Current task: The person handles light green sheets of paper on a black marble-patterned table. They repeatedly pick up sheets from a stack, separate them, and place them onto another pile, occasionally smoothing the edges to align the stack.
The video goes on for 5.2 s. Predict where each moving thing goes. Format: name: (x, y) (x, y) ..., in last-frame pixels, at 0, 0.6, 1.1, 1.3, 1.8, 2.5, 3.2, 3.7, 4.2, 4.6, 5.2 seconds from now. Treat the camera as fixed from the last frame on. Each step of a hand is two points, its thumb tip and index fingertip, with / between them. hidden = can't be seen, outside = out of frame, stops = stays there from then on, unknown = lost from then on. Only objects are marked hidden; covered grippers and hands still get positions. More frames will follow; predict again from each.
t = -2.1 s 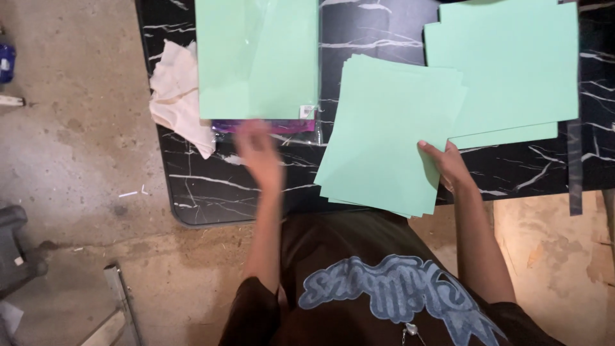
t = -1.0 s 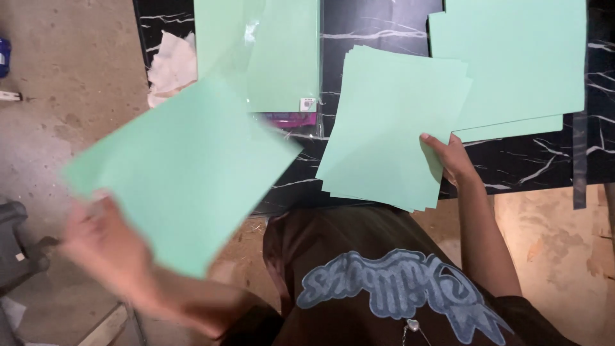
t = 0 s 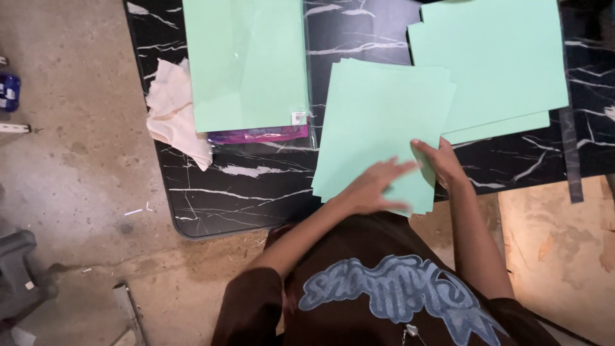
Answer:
fanned stack of light green sheets: (381, 136) (381, 139) (379, 142) (380, 142) (406, 144) (380, 141) (381, 140) (382, 138) (406, 142) (381, 145) (381, 138)
light green sheet: (247, 60) (244, 65) (243, 87) (237, 156) (285, 143) (379, 143) hidden hidden hidden hidden hidden
light green sheet: hidden hidden hidden hidden (237, 68) (237, 68) (246, 72) (227, 156) (344, 120) (384, 144) hidden
left hand: (409, 219)/(423, 174) (220, 123)/(227, 131) (215, 157)/(207, 149) (191, 208)/(193, 200) (321, 226)/(362, 198) (348, 135)/(361, 128) (222, 130)/(222, 129) (174, 180)/(176, 183) (394, 206)/(410, 187) (405, 222)/(414, 185) (218, 120)/(222, 135)

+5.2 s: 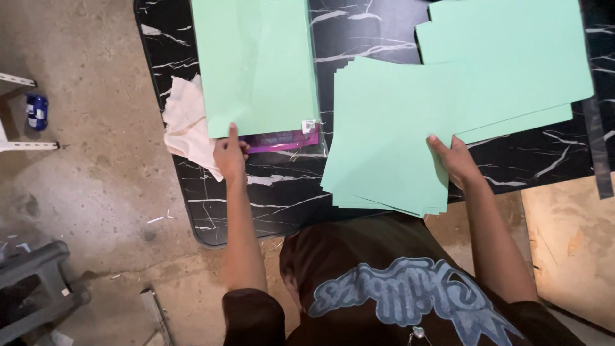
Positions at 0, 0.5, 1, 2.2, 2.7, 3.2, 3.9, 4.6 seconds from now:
light green sheet: (256, 62) (257, 66) (264, 93) (401, 132) (375, 142) hidden hidden hidden
light green sheet: hidden hidden hidden (254, 62) (254, 62) (251, 71) (248, 126) (314, 132)
left hand: (229, 125)/(234, 139) (246, 126)/(254, 132) (253, 163)/(242, 157) (397, 185)/(399, 179) (241, 151)/(233, 148) (244, 134)/(251, 140) (227, 186)/(233, 185) (384, 211)/(360, 197)
right hand: (427, 135)/(439, 140) (429, 135)/(431, 141) (433, 132)/(433, 138) (453, 124)/(433, 133) (424, 137)/(427, 138) stops

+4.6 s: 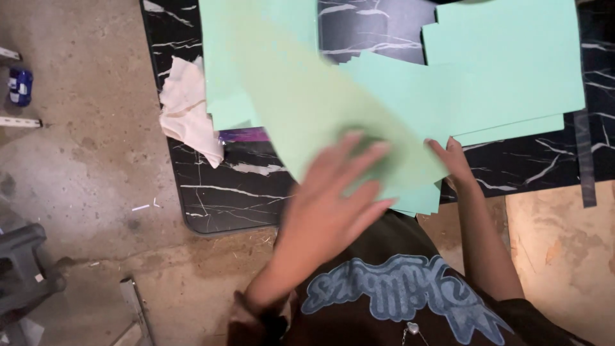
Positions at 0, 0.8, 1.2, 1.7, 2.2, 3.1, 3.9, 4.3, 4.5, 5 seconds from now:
fanned stack of light green sheets: (399, 125) (391, 135) (395, 139) (390, 138) (391, 141) (389, 144) (391, 138) stops
light green sheet: (332, 120) (386, 138) (394, 138) hidden hidden hidden hidden hidden hidden hidden
light green sheet: hidden (268, 50) (268, 50) (263, 59) (262, 58) (215, 181) (399, 126) (393, 132) (392, 133) hidden
left hand: (391, 206)/(368, 190) (405, 197)/(412, 166) (357, 144)/(350, 131) (257, 125)/(265, 128) (245, 117)/(253, 123) (171, 254)/(160, 232) (382, 187)/(390, 178) (392, 200)/(392, 177) (388, 188)/(390, 169) (246, 109)/(249, 122)
right hand: (427, 140)/(427, 145) (440, 133)/(434, 141) (429, 143)/(431, 145) (430, 142)/(429, 148) (431, 145)/(428, 149) (430, 145)/(429, 151) (436, 137)/(433, 138) (467, 125)/(448, 136) (429, 136)/(430, 141) (426, 137)/(430, 144)

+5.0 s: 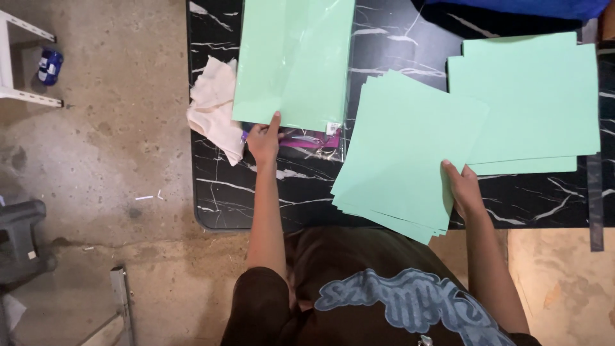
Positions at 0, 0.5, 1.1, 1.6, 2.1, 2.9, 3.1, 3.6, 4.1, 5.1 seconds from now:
fanned stack of light green sheets: (407, 156) (408, 156) (408, 154) (409, 154) (408, 154) (399, 154) (408, 156) (409, 153) (393, 149) (402, 138)
light green sheet: (292, 60) (294, 62) (292, 67) (295, 79) (294, 78) (411, 160) (415, 151) (412, 145) hidden hidden
light green sheet: hidden hidden hidden hidden hidden (299, 66) (299, 66) (299, 66) (288, 62) (265, 134)
left hand: (274, 113)/(274, 125) (277, 119)/(278, 124) (271, 127)/(260, 123) (276, 145)/(270, 143) (270, 145)/(251, 136) (428, 205)/(425, 204) (423, 203)/(421, 200) (396, 205)/(408, 182) (263, 127)/(268, 133) (223, 171)/(207, 157)
right hand: (444, 161)/(446, 168) (445, 162)/(444, 166) (445, 161)/(444, 165) (445, 159)/(443, 161) (445, 158)/(443, 163) (444, 164)/(439, 161) (458, 159)/(445, 159) (439, 164)/(445, 163) (434, 157)/(430, 162) (431, 153)/(431, 151)

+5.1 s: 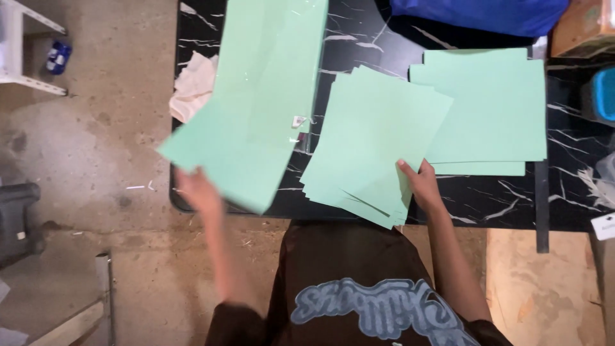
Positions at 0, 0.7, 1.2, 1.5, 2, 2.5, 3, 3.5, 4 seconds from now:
light green sheet: (240, 135) (367, 138) (377, 138) (381, 100) (409, 134) (383, 138) hidden hidden hidden
light green sheet: hidden (267, 65) (267, 65) (267, 65) (267, 65) (267, 65) (262, 72) (246, 104) (228, 80)
left hand: (198, 167)/(182, 154) (377, 188)/(391, 180) (359, 168)/(360, 170) (339, 150)/(341, 154) (385, 205)/(385, 200) (358, 180)/(353, 177) (242, 120)/(246, 127) (201, 147)/(206, 147) (223, 208)/(203, 159)
right hand: (400, 162)/(402, 160) (399, 170)/(400, 161) (400, 166)/(400, 158) (402, 165)/(404, 158) (449, 155)/(427, 150) (398, 164)/(409, 176) (392, 165)/(396, 173) (395, 165)/(396, 169) (396, 168)/(398, 167)

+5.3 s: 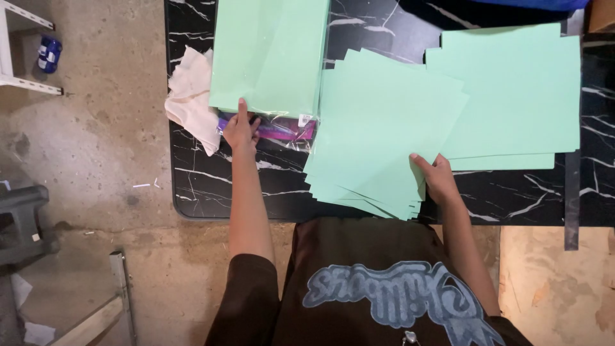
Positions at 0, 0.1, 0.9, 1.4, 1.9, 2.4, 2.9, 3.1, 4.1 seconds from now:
light green sheet: (269, 52) (270, 53) (217, 170) (368, 107) (392, 132) (373, 140) hidden hidden hidden
light green sheet: hidden hidden (271, 48) (271, 48) (271, 48) (271, 48) (268, 45) (269, 44) (137, 138)
left hand: (241, 100)/(249, 111) (243, 103)/(249, 112) (153, 199)/(150, 207) (388, 179)/(386, 173) (381, 194)/(380, 183) (365, 183)/(357, 182) (227, 95)/(233, 107) (230, 96)/(235, 109) (127, 181)/(115, 174)

